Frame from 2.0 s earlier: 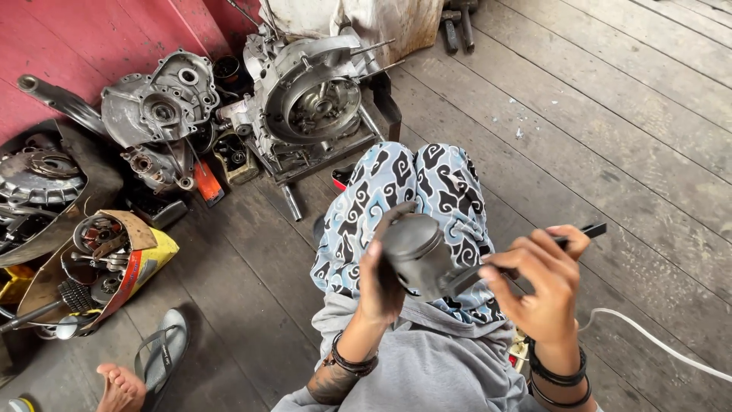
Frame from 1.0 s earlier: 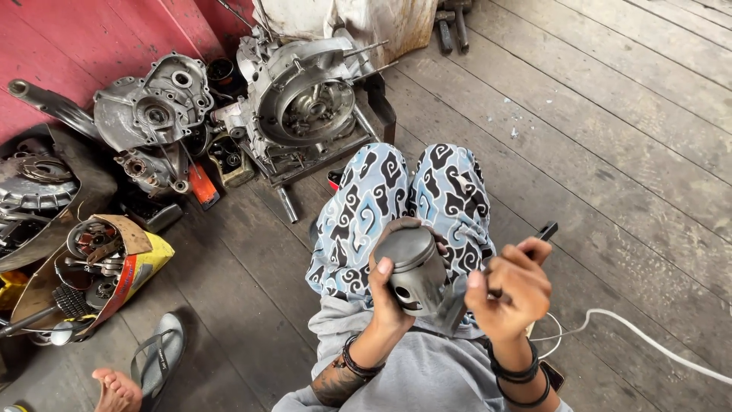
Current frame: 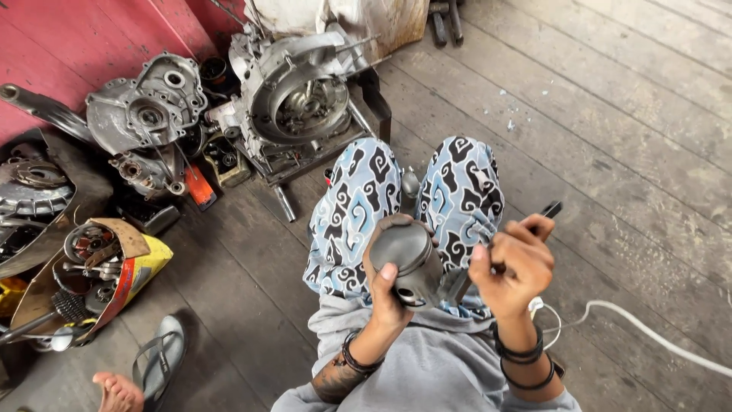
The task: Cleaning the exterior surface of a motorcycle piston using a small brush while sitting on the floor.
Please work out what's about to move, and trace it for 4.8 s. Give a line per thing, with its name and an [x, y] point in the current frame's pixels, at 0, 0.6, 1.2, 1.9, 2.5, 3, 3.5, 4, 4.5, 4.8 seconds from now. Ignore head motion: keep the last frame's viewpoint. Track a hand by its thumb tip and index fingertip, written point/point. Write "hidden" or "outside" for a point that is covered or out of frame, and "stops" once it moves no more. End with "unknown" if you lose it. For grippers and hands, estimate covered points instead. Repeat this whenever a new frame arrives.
silver metal piston: [407, 263] [407, 262] [413, 265] [410, 253] [410, 250] [413, 250] [410, 249] [407, 265] [410, 257] [406, 254]
small black brush: [501, 252] [496, 261] [496, 263] [505, 247] [506, 246] [507, 247] [501, 248] [488, 260] [492, 259] [491, 254]
left hand: [388, 268]/[408, 223] [401, 271]/[401, 230] [378, 268]/[406, 224] [407, 259]/[402, 214] [427, 267]/[399, 213] [418, 258]/[398, 216] [424, 262]/[396, 214] [384, 258]/[407, 211] [413, 252]/[405, 205] [406, 243]/[399, 203]
right hand: [472, 242]/[495, 275] [457, 255]/[480, 289] [454, 255]/[481, 294] [471, 235]/[490, 271] [478, 230]/[494, 264] [482, 232]/[498, 265] [474, 234]/[490, 269] [455, 249]/[480, 287] [448, 252]/[470, 287] [451, 251]/[476, 285]

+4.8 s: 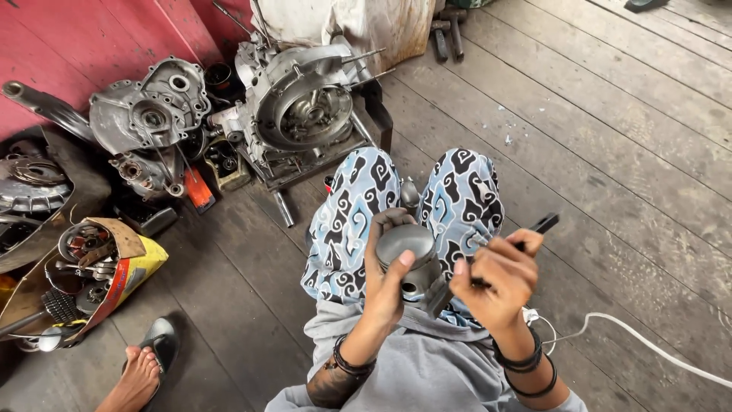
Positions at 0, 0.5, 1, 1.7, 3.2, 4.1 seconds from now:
silver metal piston: [409, 260] [413, 266] [416, 259] [397, 260] [393, 257] [405, 262]
small black brush: [494, 262] [499, 261] [488, 286] [474, 297] [469, 292] [472, 299]
left hand: [411, 249]/[403, 209] [372, 223]/[424, 213] [377, 233]/[416, 203] [401, 277]/[383, 211] [399, 261]/[375, 211] [395, 242]/[397, 207]
right hand: [455, 258]/[478, 292] [503, 256]/[487, 268] [483, 296]/[484, 282] [455, 294]/[462, 285] [448, 290]/[454, 283] [450, 303]/[451, 299]

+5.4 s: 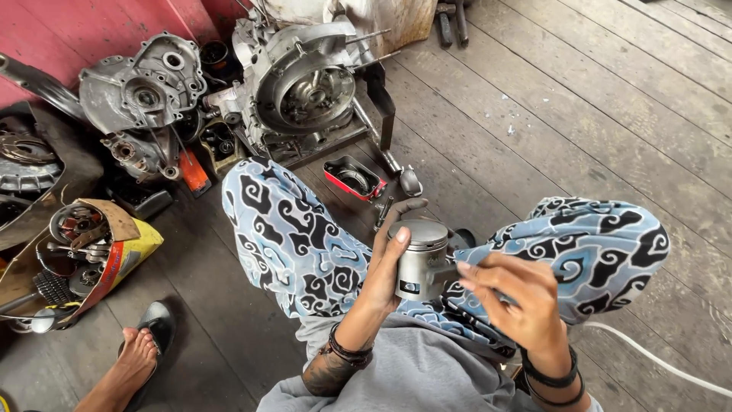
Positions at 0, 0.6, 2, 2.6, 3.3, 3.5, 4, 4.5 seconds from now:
small black brush: [487, 275] [493, 249] [497, 253] [481, 258] [490, 255] [508, 253] [504, 255] [501, 257]
left hand: [409, 231]/[422, 201] [405, 236]/[421, 205] [395, 237]/[407, 204] [387, 255]/[366, 189] [382, 251]/[359, 188] [376, 237]/[389, 184] [376, 239]/[377, 181] [397, 246]/[427, 187]
right hand: [460, 280]/[459, 272] [469, 264]/[468, 263] [470, 266]/[473, 262] [453, 270]/[454, 269] [462, 265]/[464, 265] [472, 264]/[476, 261] [473, 265]/[475, 265] [497, 263]/[502, 252]

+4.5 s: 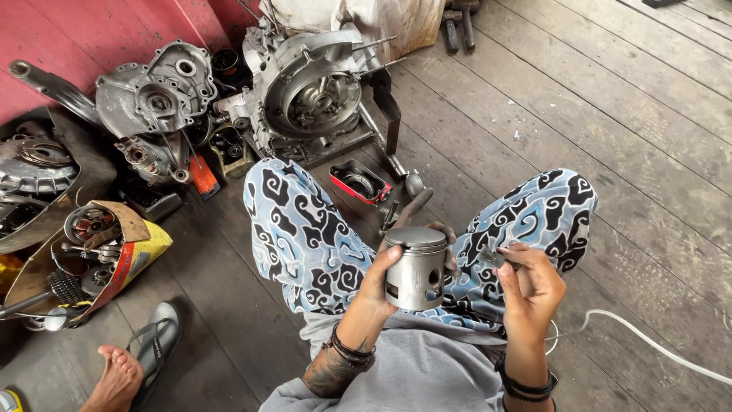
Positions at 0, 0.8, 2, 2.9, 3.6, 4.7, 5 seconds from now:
silver metal piston: [415, 268] [426, 266] [426, 265] [423, 256] stops
small black brush: [504, 261] [497, 286] [488, 258] [493, 261] [493, 262] [492, 263] [501, 256]
left hand: [399, 249]/[429, 191] [412, 246]/[429, 196] [389, 229]/[436, 207] [401, 257]/[399, 206] [397, 256]/[404, 208] [401, 258]/[406, 203] [387, 251]/[408, 205]
right hand: [501, 266]/[505, 255] [492, 303]/[479, 270] [469, 277]/[494, 233] [451, 284]/[485, 268] [452, 281]/[482, 266] [452, 280]/[481, 263] [465, 272]/[491, 261]

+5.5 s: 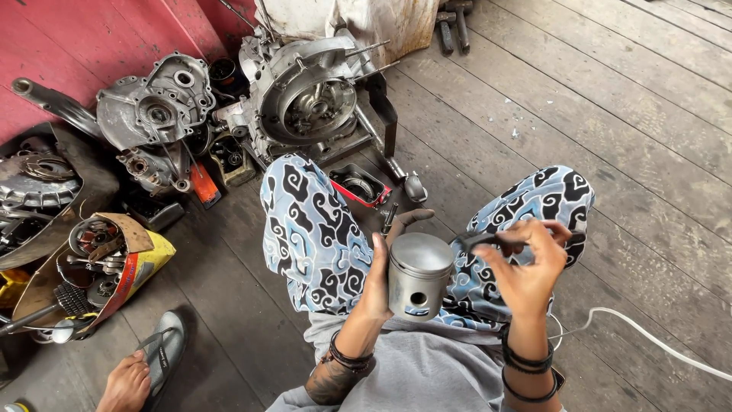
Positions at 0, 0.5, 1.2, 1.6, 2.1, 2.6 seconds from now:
silver metal piston: [419, 276] [419, 271] [418, 264] [417, 262] [408, 263] [409, 263]
small black brush: [506, 240] [498, 257] [489, 255] [486, 254] [470, 267] [473, 277]
left hand: [372, 237]/[433, 212] [388, 270]/[434, 230] [401, 239]/[419, 223] [396, 208]/[434, 211] [382, 230]/[431, 216] [382, 226]/[431, 224]
right hand: [469, 249]/[497, 240] [474, 275]/[489, 253] [450, 276]/[477, 255] [447, 274]/[474, 258] [433, 298]/[461, 276] [430, 306]/[458, 287]

